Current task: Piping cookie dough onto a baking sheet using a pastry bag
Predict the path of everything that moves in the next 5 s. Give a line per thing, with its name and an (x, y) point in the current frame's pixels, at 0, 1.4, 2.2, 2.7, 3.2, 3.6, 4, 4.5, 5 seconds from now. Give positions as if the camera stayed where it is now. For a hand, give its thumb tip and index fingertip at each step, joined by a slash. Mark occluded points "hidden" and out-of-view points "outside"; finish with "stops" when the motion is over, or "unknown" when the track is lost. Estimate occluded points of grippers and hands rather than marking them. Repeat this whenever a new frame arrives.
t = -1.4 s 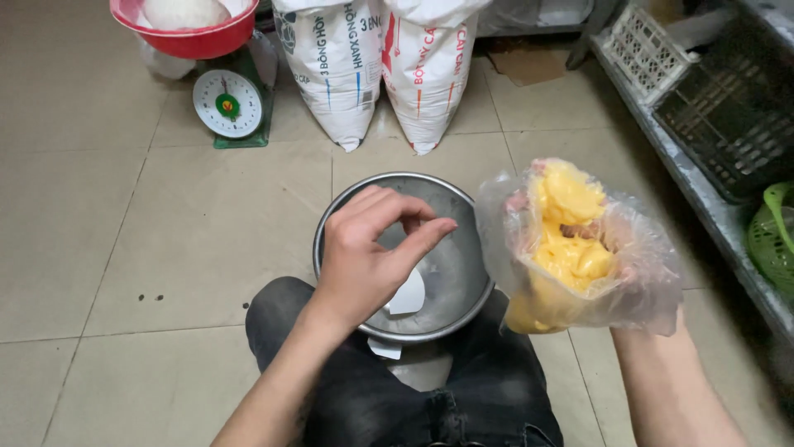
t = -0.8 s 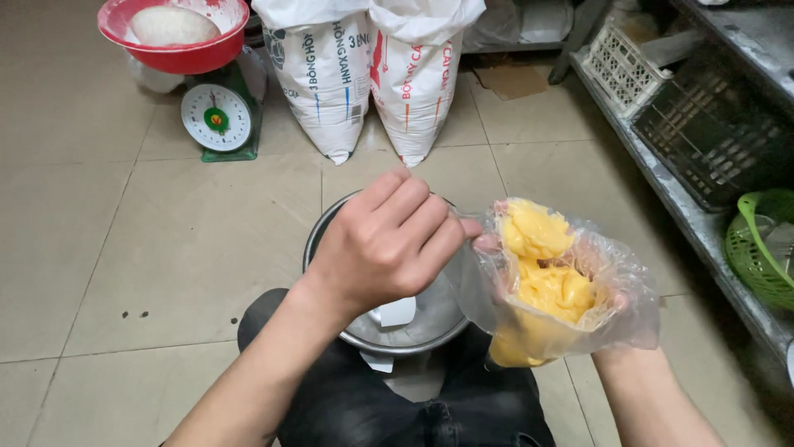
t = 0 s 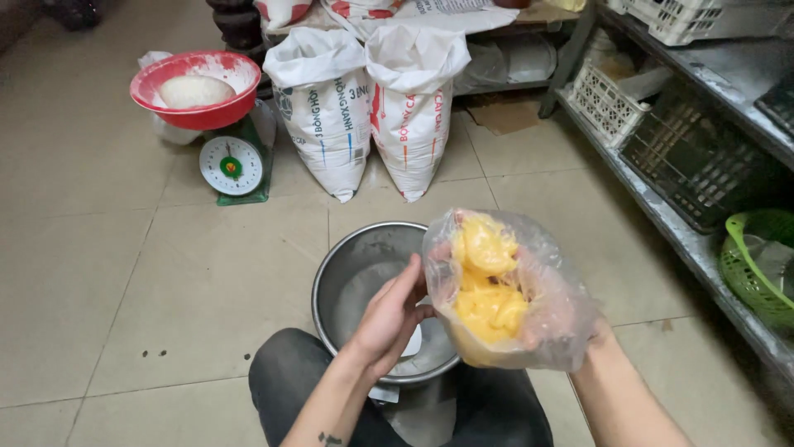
clear piping bag of yellow dough: (494, 298) hidden hidden hidden hidden hidden hidden hidden outside

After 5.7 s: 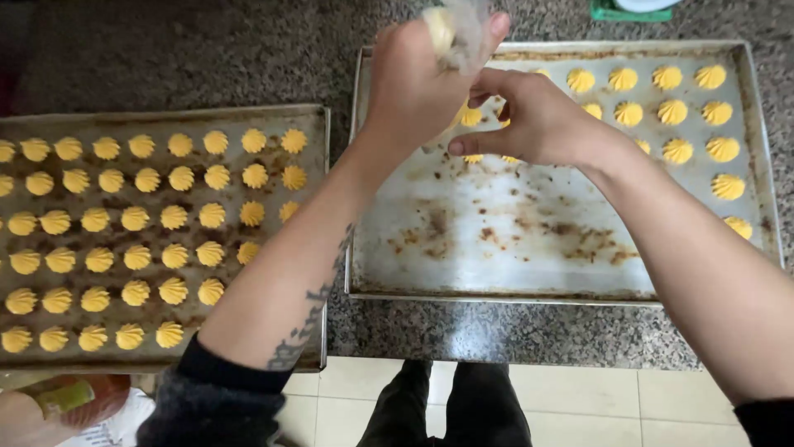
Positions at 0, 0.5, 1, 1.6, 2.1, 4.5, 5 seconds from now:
clear piping bag of yellow dough: (452, 50) (465, 67) (471, 71) (469, 86) (471, 105) (423, 121) (423, 121)
left hand: (505, 25)/(456, 79) (495, 46)/(461, 56) (485, 57)/(456, 58) (481, 61)/(458, 69) (476, 57)/(452, 72) unknown
right hand: (457, 152)/(452, 103) (454, 139)/(452, 114) (451, 144)/(448, 120) (451, 142)/(449, 121) (452, 140)/(450, 119) (408, 142)/(406, 125) (408, 142)/(405, 125)

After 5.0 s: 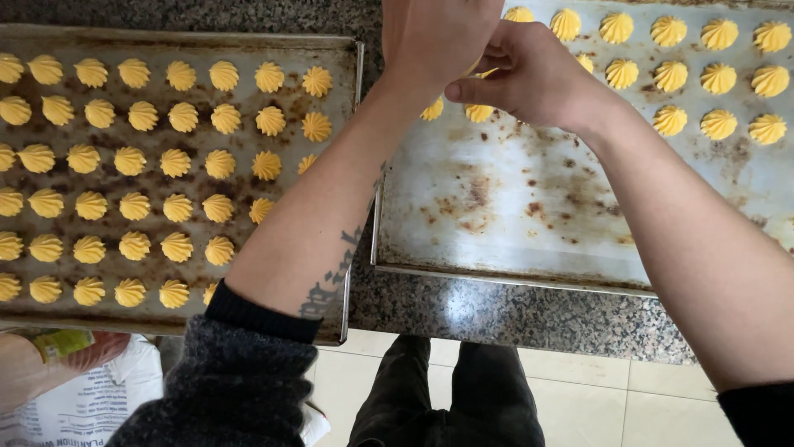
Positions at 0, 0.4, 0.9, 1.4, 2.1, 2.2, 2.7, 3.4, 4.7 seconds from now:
clear piping bag of yellow dough: (471, 68) (579, 64) outside outside outside outside outside outside outside
right hand: (451, 93)/(450, 72) (470, 83)/(466, 30) unknown

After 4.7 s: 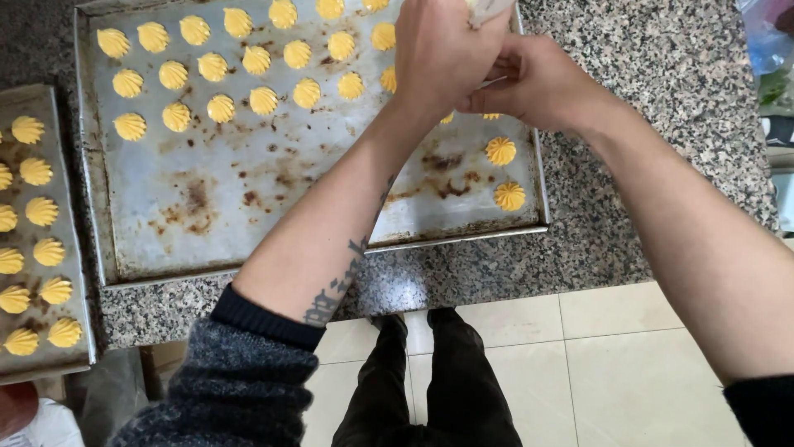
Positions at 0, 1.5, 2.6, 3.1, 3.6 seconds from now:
clear piping bag of yellow dough: (486, 19) (475, 41) (427, 28) stops
left hand: (502, 4)/(474, 16) outside/(453, 7) (445, 7)/(416, 27) (440, 14)/(411, 32) (439, 16)/(414, 33)
right hand: (462, 107)/(463, 78) (449, 82)/(440, 51) (414, 113)/(415, 89) stops

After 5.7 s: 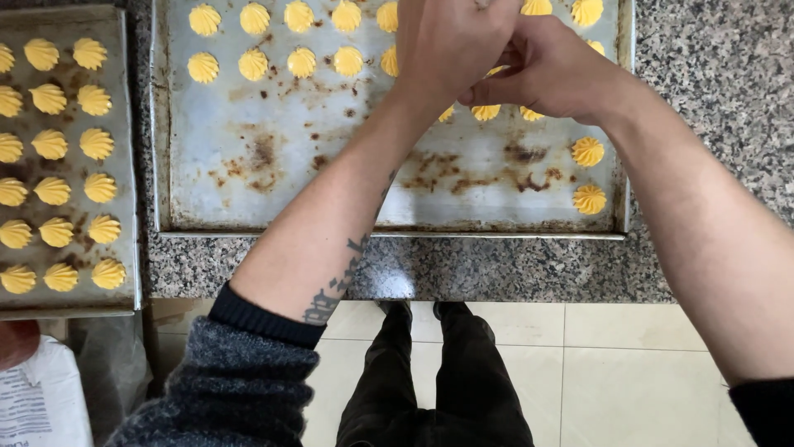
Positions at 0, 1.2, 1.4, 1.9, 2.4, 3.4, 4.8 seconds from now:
clear piping bag of yellow dough: (486, 10) (413, 16) (417, 14) (419, 13) (419, 12) (695, 213) (465, 397)
left hand: outside/(462, 11) outside/(397, 7) outside/(397, 12) outside/(403, 13) outside/(407, 10) (670, 267)/(733, 192) (563, 399)/(557, 423)
right hand: (466, 98)/(462, 70) (414, 102)/(409, 74) (415, 103)/(412, 78) (412, 103)/(409, 77) (412, 102)/(405, 73) outside unknown

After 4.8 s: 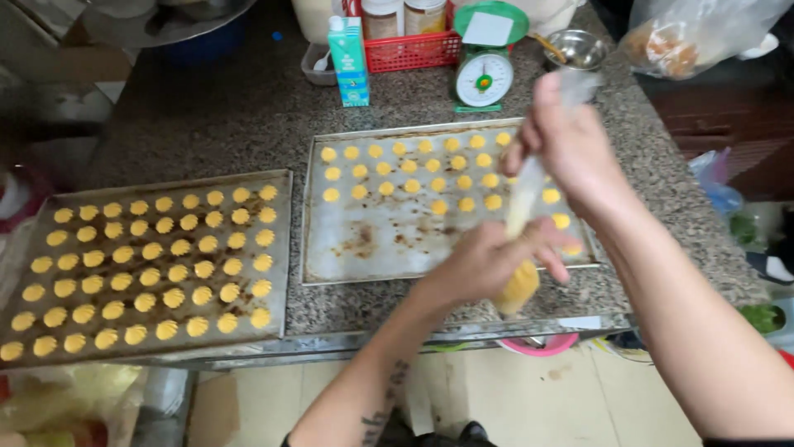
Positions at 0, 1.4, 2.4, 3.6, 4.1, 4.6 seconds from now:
clear piping bag of yellow dough: (519, 255) (426, 157) (430, 163) (402, 159) (397, 165) (399, 165)
left hand: (550, 228)/(562, 276) (439, 143)/(421, 175) (432, 159)/(423, 163) (404, 146)/(411, 160) (406, 154)/(392, 171) (401, 159)/(384, 165)
right hand: (543, 85)/(532, 151) (425, 206)/(427, 193) (421, 207)/(420, 195) (402, 193)/(413, 181) (397, 209)/(393, 197) (397, 210)/(394, 198)

